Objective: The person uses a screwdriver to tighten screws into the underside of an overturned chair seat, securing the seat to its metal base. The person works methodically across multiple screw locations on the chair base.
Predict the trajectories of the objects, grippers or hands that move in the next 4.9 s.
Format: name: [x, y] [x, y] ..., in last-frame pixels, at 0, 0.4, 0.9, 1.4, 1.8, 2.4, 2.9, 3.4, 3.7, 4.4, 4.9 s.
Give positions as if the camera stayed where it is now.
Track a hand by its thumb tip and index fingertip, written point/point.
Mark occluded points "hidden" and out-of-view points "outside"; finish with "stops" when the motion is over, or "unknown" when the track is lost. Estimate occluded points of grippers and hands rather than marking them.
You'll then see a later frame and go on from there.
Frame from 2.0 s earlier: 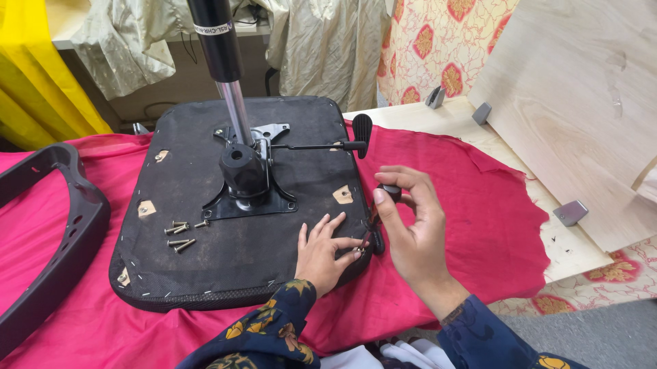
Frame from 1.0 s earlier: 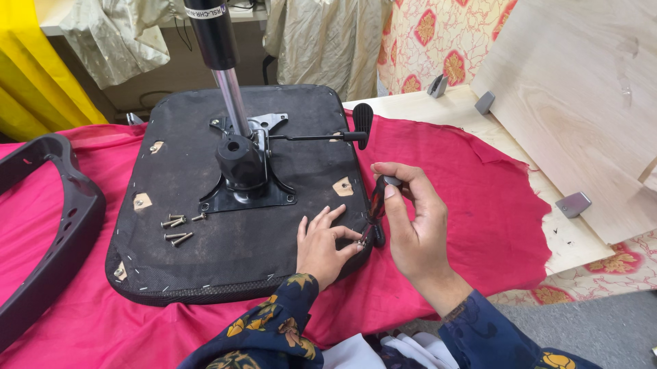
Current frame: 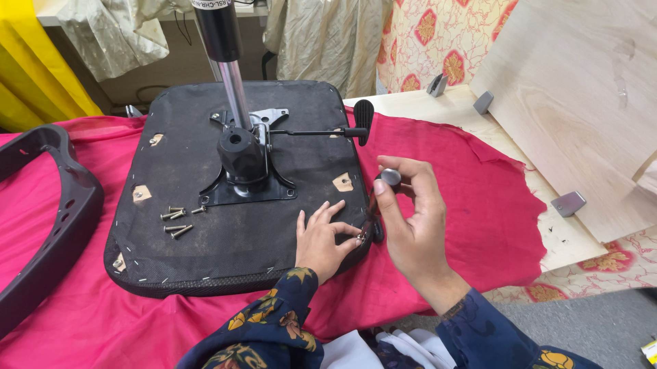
right hand: [383, 184]/[382, 165] [381, 184]/[384, 172] [381, 186]/[387, 171] [389, 184]/[391, 171] [397, 174]/[392, 156] [396, 173]/[390, 158] [389, 173]/[384, 159] [381, 181]/[382, 169] [395, 179]/[384, 165] [381, 192]/[387, 177] [392, 182]/[389, 167]

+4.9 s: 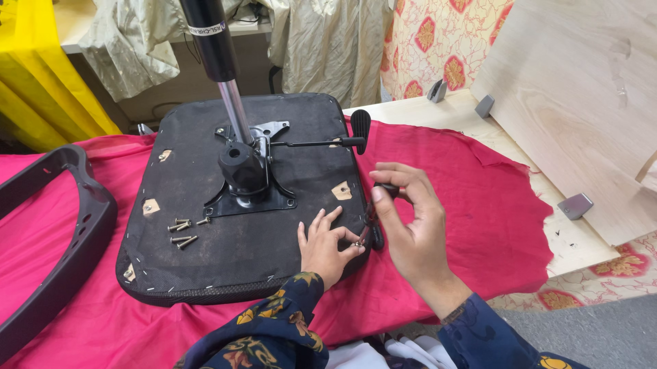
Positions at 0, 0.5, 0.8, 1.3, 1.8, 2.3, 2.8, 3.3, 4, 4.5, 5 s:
red and black screwdriver: [372, 213] [374, 205] [368, 214] [368, 211] [368, 207] [366, 199] [368, 200] [327, 186] [340, 177] [336, 201] [349, 215]
left hand: [362, 251]/[357, 244] [362, 251]/[365, 243] [367, 250]/[361, 244] [364, 250]/[366, 242] [365, 250]/[359, 245] [367, 250]/[355, 244] [366, 252]/[359, 247] [362, 253]/[356, 239] [364, 250]/[354, 231] [367, 251]/[360, 239] [360, 246]/[361, 241]
right hand: [379, 190]/[376, 176] [387, 180]/[378, 162] [368, 192]/[367, 180] [364, 192]/[361, 180] [354, 200]/[354, 184] [354, 193]/[361, 171] [370, 173]/[360, 161] [339, 211]/[358, 172] [341, 211]/[341, 191] [358, 215]/[347, 194] [362, 216]/[362, 217]

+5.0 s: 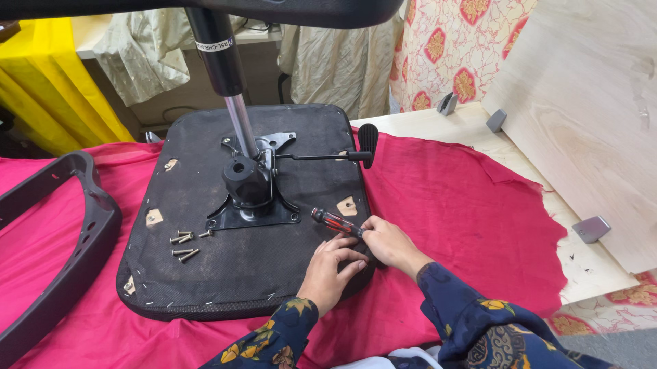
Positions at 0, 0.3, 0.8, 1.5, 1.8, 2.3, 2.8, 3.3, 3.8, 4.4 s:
red and black screwdriver: [353, 230] [359, 213] [377, 208] [372, 243] [371, 248] [375, 249] [373, 246] [376, 239] [366, 235] [368, 234]
left hand: [364, 264]/[365, 259] [369, 264]/[357, 261] [377, 265]/[366, 263] [362, 267]/[361, 259] [365, 263]/[358, 254] [366, 268]/[359, 248] [366, 268]/[356, 260] [365, 269]/[366, 261] [370, 274]/[360, 255] [374, 268]/[359, 258]
right hand: [366, 232]/[366, 232] [355, 210]/[363, 237] [369, 205]/[368, 192] [350, 242]/[357, 243] [350, 250]/[353, 248] [354, 250]/[356, 246] [354, 243]/[356, 253] [358, 235]/[366, 247] [349, 234]/[362, 251] [351, 231]/[367, 248]

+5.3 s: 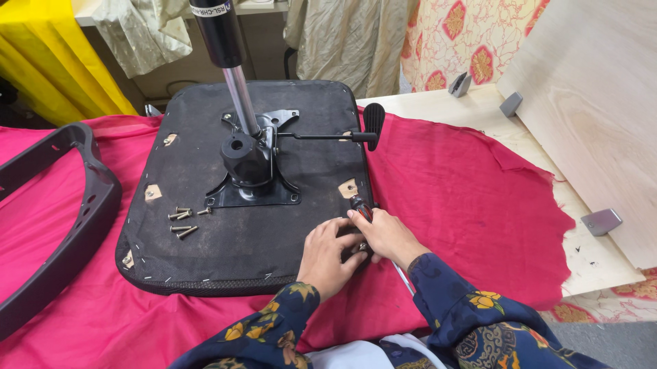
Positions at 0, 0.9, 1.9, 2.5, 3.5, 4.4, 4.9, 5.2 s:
red and black screwdriver: [369, 217] [370, 216] [370, 223] [367, 224] [370, 220] [247, 257] [208, 257] [118, 247]
long metal screw: [361, 247] [363, 250] [358, 254] [355, 252] [340, 244] [92, 264] [32, 265] [32, 265]
left hand: [363, 254]/[361, 240] [364, 255]/[365, 241] [364, 253]/[361, 245] [363, 248]/[350, 242] [360, 245]/[351, 240] [168, 246]/[163, 239] [119, 245]/[116, 235] [118, 285]/[119, 260]
right hand: [351, 213]/[359, 229] [352, 211]/[362, 229] [352, 222]/[365, 224] [351, 225]/[366, 224] [352, 221]/[368, 229] [222, 272]/[240, 254] [185, 256]/[206, 262] [101, 228]/[115, 194]

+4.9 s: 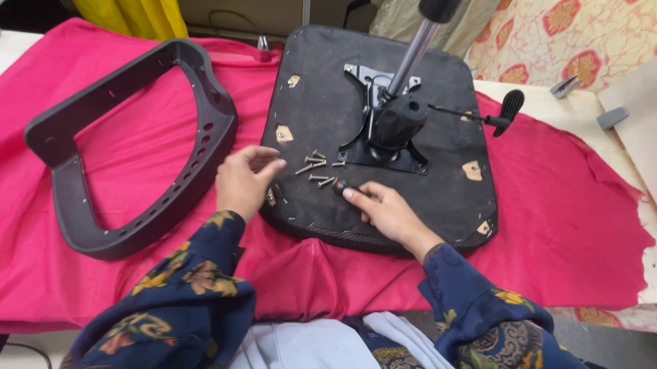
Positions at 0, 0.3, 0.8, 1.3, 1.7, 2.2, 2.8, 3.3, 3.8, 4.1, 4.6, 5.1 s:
red and black screwdriver: [359, 197] [343, 167] [315, 163] [303, 160] [297, 162] [299, 162] [301, 162] [300, 152] stops
small metal screw: [271, 197] [271, 197] [301, 193] [300, 191] hidden hidden hidden [298, 191] stops
left hand: [280, 166]/[273, 155] [279, 203]/[279, 180] [300, 195]/[297, 187] [298, 193]/[294, 185] [297, 192]/[292, 181] [298, 193]/[291, 184] [298, 193]/[291, 184] [296, 195]/[292, 188] [300, 194]/[287, 190] [302, 193]/[288, 190] [295, 194]/[292, 188] [294, 195]/[295, 185]
right hand: [345, 191]/[349, 201] [341, 145]/[344, 114] [312, 159]/[319, 136] [292, 166]/[295, 141] [283, 170]/[287, 144] [284, 168]/[290, 130] [283, 168]/[292, 145] [278, 149]/[289, 123] [288, 135]/[297, 114] [304, 133]/[303, 112] [302, 128]/[302, 111] [292, 123]/[294, 110]

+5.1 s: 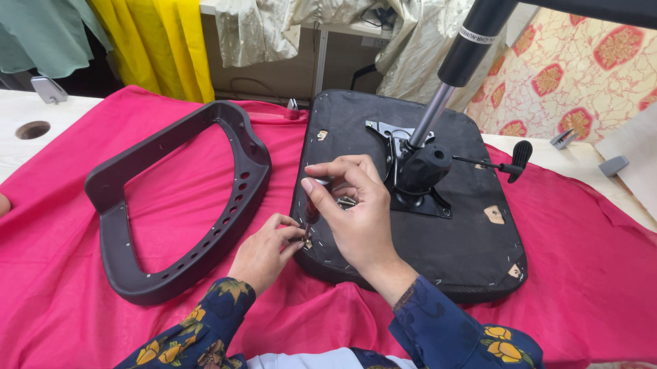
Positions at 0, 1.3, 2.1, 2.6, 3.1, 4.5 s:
right hand: [309, 182]/[311, 170] [311, 190]/[308, 173] [320, 184]/[312, 164] [307, 195]/[302, 177] [321, 181]/[314, 166] [303, 175]/[310, 157]

